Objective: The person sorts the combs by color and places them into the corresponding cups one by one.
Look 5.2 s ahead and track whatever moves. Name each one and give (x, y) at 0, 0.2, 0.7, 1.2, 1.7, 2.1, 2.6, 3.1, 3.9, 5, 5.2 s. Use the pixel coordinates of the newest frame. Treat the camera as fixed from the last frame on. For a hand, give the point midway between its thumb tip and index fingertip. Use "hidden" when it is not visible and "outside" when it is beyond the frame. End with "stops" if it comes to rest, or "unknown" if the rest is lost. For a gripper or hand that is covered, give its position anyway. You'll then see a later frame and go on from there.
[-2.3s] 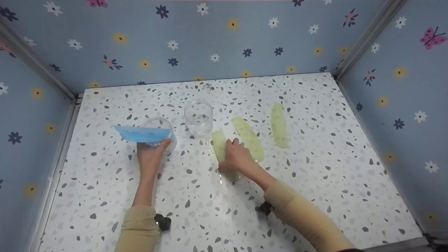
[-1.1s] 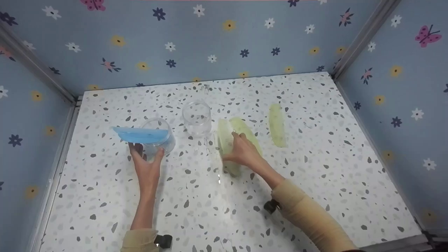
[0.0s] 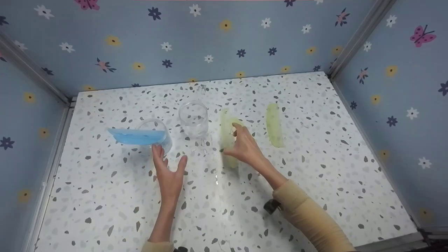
light green comb: (227, 136) (227, 135) (229, 134) (232, 131) (235, 125) (237, 125) (236, 123) (236, 122) (231, 117) (216, 113) (215, 115)
clear plastic cup: (194, 119) (194, 119) (194, 119) (194, 119) (194, 119) (194, 119) (195, 118) (196, 121) (202, 130) (211, 141) (212, 143)
left hand: (164, 147) (167, 144) (171, 135) (179, 126) (185, 115) (187, 112) (188, 110) (190, 114) (195, 122) (206, 133) (207, 135)
right hand: (224, 134) (224, 133) (225, 131) (230, 128) (230, 124) (234, 123) (233, 123) (232, 122) (228, 115) (212, 112) (211, 115)

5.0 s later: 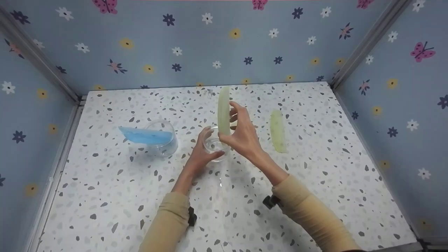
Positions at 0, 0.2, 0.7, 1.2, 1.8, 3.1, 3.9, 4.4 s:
light green comb: (223, 117) (222, 119) (220, 126) (220, 129) (221, 136) (214, 142) stops
right hand: (220, 115) (219, 118) (217, 124) (218, 127) (217, 128) (236, 119) (242, 123) (241, 127)

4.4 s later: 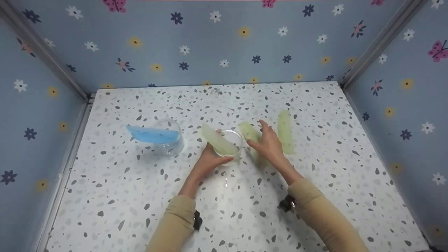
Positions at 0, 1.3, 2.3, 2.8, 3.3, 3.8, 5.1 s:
light green comb: (253, 139) (253, 141) (254, 140) (255, 137) (257, 134) (261, 130) (268, 119)
right hand: (248, 127) (248, 135) (249, 136) (251, 131) (253, 128) (257, 123) (265, 112)

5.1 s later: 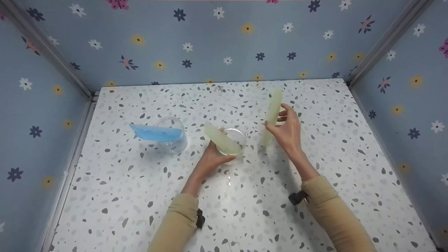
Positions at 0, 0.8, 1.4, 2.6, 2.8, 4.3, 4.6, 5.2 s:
light green comb: (272, 118) (269, 104) (257, 103) (239, 118) (238, 121) (225, 137) stops
right hand: (268, 110) (265, 99) (253, 98) (236, 113) (234, 115) (231, 123) (234, 121) (241, 117)

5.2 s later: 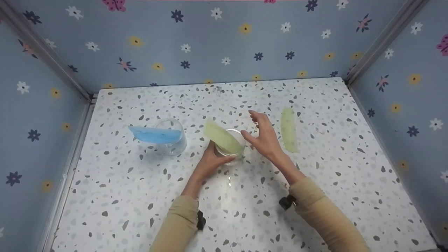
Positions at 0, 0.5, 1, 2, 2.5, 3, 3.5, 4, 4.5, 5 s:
right hand: (240, 118) (246, 116) (254, 116) (275, 118) (282, 121) (282, 123) (284, 124) (283, 131) (285, 131) (285, 126)

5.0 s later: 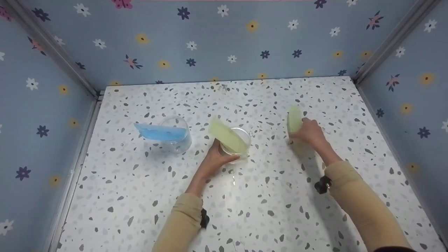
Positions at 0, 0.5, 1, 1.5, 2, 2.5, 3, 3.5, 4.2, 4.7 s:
light green comb: (296, 130) (292, 125) (289, 121) (285, 119) (280, 118) (274, 115) (269, 113) (268, 109) (253, 107) (241, 113)
right hand: (291, 125) (288, 121) (285, 117) (281, 117) (278, 116) (271, 113) (267, 112) (263, 109) (250, 108) (238, 112)

